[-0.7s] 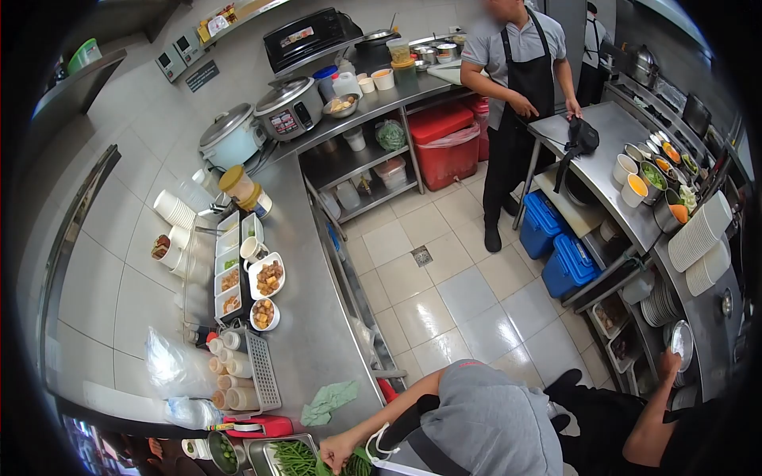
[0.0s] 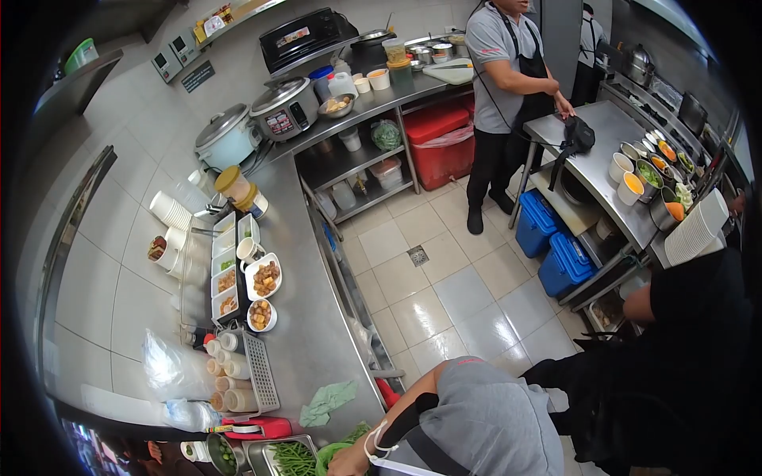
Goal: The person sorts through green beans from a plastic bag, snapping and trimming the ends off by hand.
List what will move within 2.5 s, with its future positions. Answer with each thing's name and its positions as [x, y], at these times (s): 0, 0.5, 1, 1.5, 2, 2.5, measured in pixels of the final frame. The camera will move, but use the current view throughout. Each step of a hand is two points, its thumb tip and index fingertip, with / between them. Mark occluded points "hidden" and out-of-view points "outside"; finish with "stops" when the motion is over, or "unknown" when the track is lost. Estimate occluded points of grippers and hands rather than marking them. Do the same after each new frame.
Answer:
left hand: [319, 470]/outside [316, 464]/[315, 459] [322, 462]/[321, 454] outside outside outside

